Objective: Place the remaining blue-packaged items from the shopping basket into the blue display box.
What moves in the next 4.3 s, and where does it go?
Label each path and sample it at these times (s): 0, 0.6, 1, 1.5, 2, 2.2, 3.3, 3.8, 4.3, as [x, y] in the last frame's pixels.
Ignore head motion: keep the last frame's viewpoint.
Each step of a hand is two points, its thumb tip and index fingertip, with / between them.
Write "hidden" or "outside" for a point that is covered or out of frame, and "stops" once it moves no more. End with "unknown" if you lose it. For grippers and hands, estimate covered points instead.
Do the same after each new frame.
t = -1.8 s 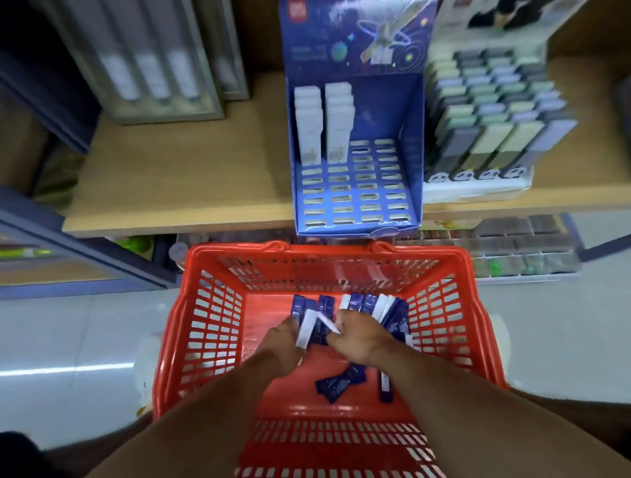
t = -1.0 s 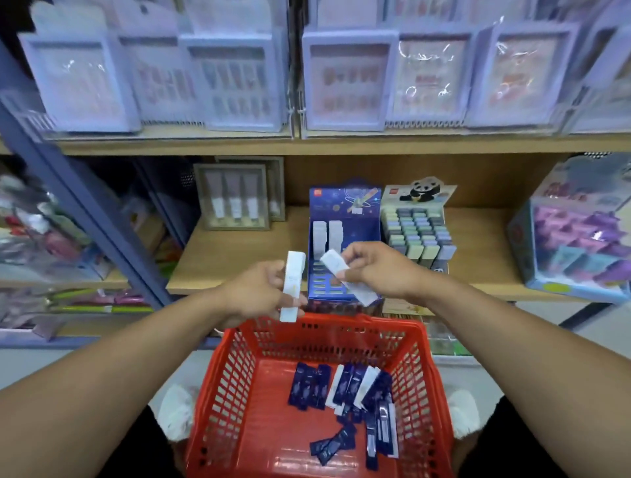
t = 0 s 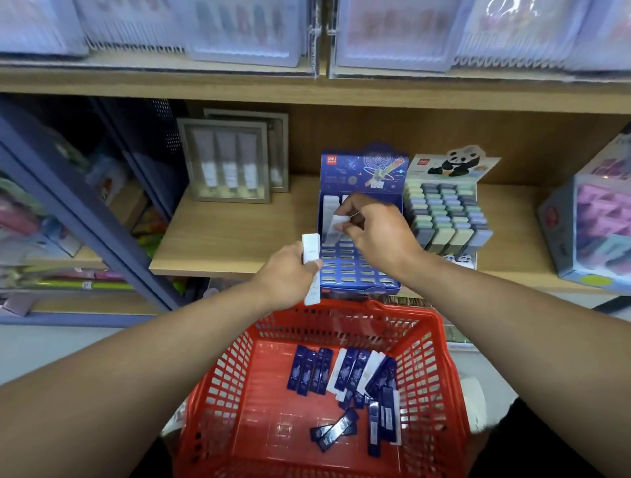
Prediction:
slim white lead case: [312, 268] [311, 264] [309, 253] [365, 225] [353, 230] stops
left hand: [322, 257]/[320, 257] [324, 253]/[317, 252] [324, 245]/[319, 246] [330, 264]/[327, 211] [323, 274]/[331, 207] [326, 276]/[337, 211] [329, 282]/[335, 217] [341, 298]/[316, 308] [312, 371]/[308, 370]
right hand: [341, 223]/[339, 218] [339, 213]/[333, 210] [325, 209]/[324, 202] [367, 211]/[369, 202] [362, 221]/[358, 216] [352, 222]/[351, 218] [363, 213]/[351, 213] [352, 263]/[349, 265] [373, 372]/[375, 367]

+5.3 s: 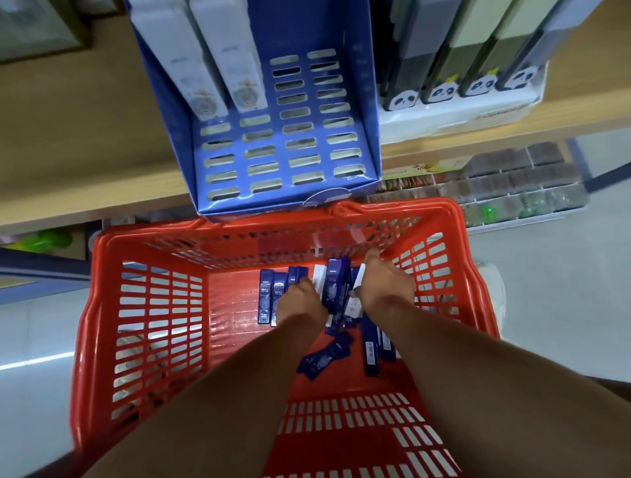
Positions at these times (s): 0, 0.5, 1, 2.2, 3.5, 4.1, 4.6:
slim white lead case: [358, 284] [352, 308] [307, 255] [182, 72] [187, 89] stops
slim white lead case: hidden [282, 306] [178, 271] [160, 137] [154, 130] [176, 70] [217, 33]
left hand: [308, 305]/[306, 292] [274, 339]/[283, 312] [183, 347]/[192, 292] [154, 125]/[165, 133] [147, 120]/[163, 127] [184, 121]/[137, 54] [174, 161]/outside
right hand: [362, 283]/[373, 254] [358, 289]/[360, 280] [230, 223]/[228, 185] [187, 22]/outside [174, 22]/[160, 21] outside outside

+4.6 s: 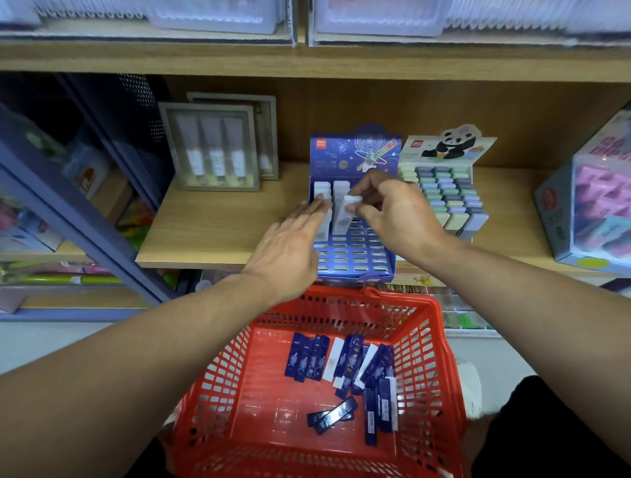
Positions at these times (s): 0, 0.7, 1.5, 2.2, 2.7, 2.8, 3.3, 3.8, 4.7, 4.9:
slim white lead case: [365, 366] [365, 366] [365, 366] [365, 366] [365, 366] [365, 366] [362, 366] [363, 365] [373, 273] [352, 231]
slim white lead case: [333, 359] [333, 359] [333, 359] [333, 359] [333, 359] [333, 359] [336, 357] [323, 361] [314, 278] [293, 225]
left hand: [314, 250]/[324, 194] [320, 262]/[326, 198] [322, 268]/[327, 199] [353, 318]/[339, 323] [325, 375]/[325, 366] [328, 377]/[325, 363] [327, 370]/[323, 364] [327, 371]/[319, 376] [317, 291]/[304, 302] [302, 244]/[296, 247]
right hand: [350, 205]/[355, 199] [339, 202]/[340, 201] [353, 204]/[345, 200] [345, 261]/[343, 266] [365, 368]/[374, 353] [363, 375]/[383, 338] [373, 364]/[378, 341] [361, 368]/[377, 354] [369, 257]/[366, 242] [355, 216]/[355, 206]

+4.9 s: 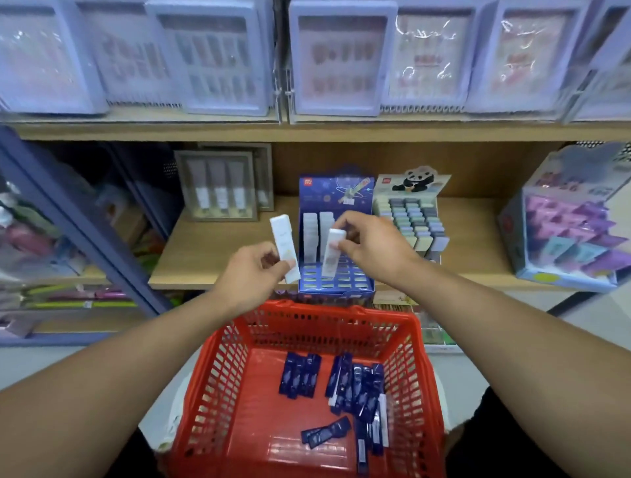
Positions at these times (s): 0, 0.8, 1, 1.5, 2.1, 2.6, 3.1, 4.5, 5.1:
slim white lead case: [333, 252] [310, 251] stops
slim white lead case: [285, 248] [282, 264] [288, 261] [290, 263] [293, 262] [293, 265] [300, 283] [335, 247] [328, 253]
left hand: [292, 264]/[287, 266] [283, 261]/[281, 227] [288, 258]/[284, 224] [292, 260]/[284, 245] [296, 263]/[288, 253] [295, 265]/[286, 256] [300, 282]/[293, 273] [312, 270]/[304, 233] [310, 288]/[310, 231]
right hand: [335, 240]/[335, 232] [312, 243]/[313, 234] [309, 236]/[308, 233] [315, 232]/[313, 227] [314, 233]/[314, 233] [315, 234]/[310, 232] [319, 235]/[312, 232] [334, 236]/[339, 232] [328, 238]/[328, 239]

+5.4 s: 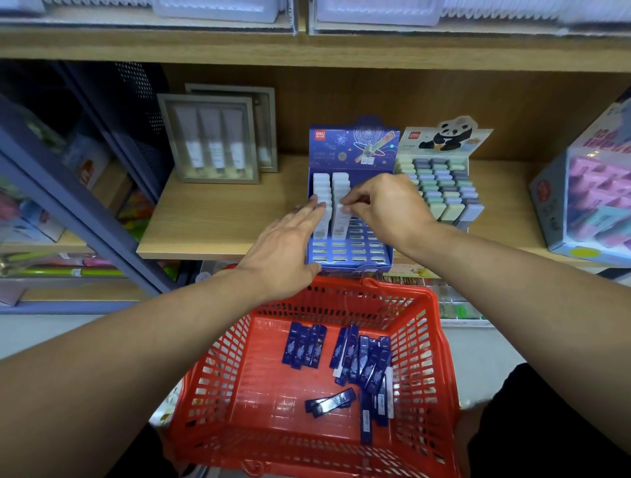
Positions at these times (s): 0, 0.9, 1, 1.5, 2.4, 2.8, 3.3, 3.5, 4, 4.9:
slim white lead case: [389, 392] [389, 392] [388, 390] [381, 379] [370, 361] [392, 283] [349, 231] [336, 222] [324, 227] [320, 226]
slim white lead case: hidden hidden hidden [344, 343] [322, 340] [308, 305] [286, 229] [277, 223] [283, 235] [293, 233]
left hand: [320, 264]/[321, 195] [304, 378]/[301, 364] [319, 384]/[322, 368] [325, 362]/[326, 346] [304, 354]/[301, 351] [289, 310]/[288, 301] [287, 229]/[296, 231] [281, 196]/[295, 227] [292, 224]/[289, 232] [300, 232]/[294, 228]
right hand: [346, 204]/[343, 201] [398, 370]/[394, 367] [389, 381]/[387, 373] [386, 384]/[383, 372] [371, 368]/[378, 357] [380, 266]/[396, 269] [345, 219]/[350, 216] [339, 207]/[336, 212] [328, 217]/[328, 208] [322, 206]/[322, 209]

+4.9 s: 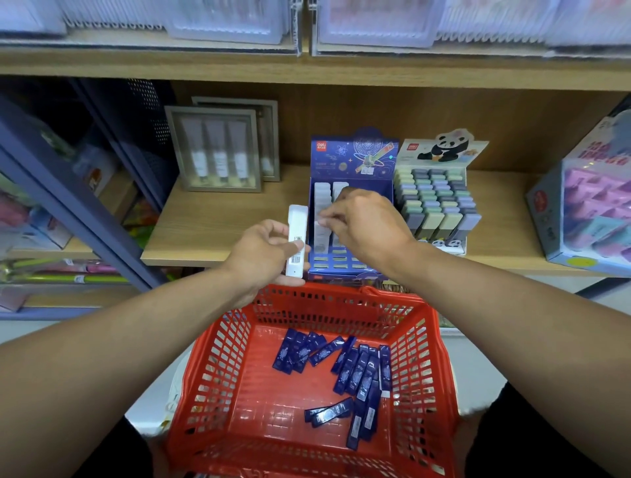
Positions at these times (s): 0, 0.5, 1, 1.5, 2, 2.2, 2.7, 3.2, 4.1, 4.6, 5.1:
blue display box: [352, 215] [352, 215] [352, 215] [352, 215] [352, 215] [352, 215] [352, 215] [341, 212] [329, 212] stops
slim white lead case: [296, 241] [344, 246] [347, 234] [345, 236] [343, 236] [342, 236] [332, 236] stops
left hand: [302, 240]/[296, 236] [336, 260]/[325, 250] [328, 286]/[317, 211] [321, 278]/[325, 210] [321, 278]/[326, 208] [320, 279]/[326, 208] [320, 278]/[322, 207] [314, 271]/[311, 202] [353, 286]/[333, 287] [304, 385]/[303, 367] [330, 404]/[336, 392]
right hand: [323, 215]/[323, 218] [340, 241]/[348, 239] [351, 222]/[349, 223] [347, 224]/[346, 217] [345, 220]/[345, 214] [345, 219]/[345, 216] [356, 231]/[355, 204] [323, 251]/[340, 204] [376, 301]/[374, 309] [376, 371]/[376, 368] [381, 405]/[383, 383]

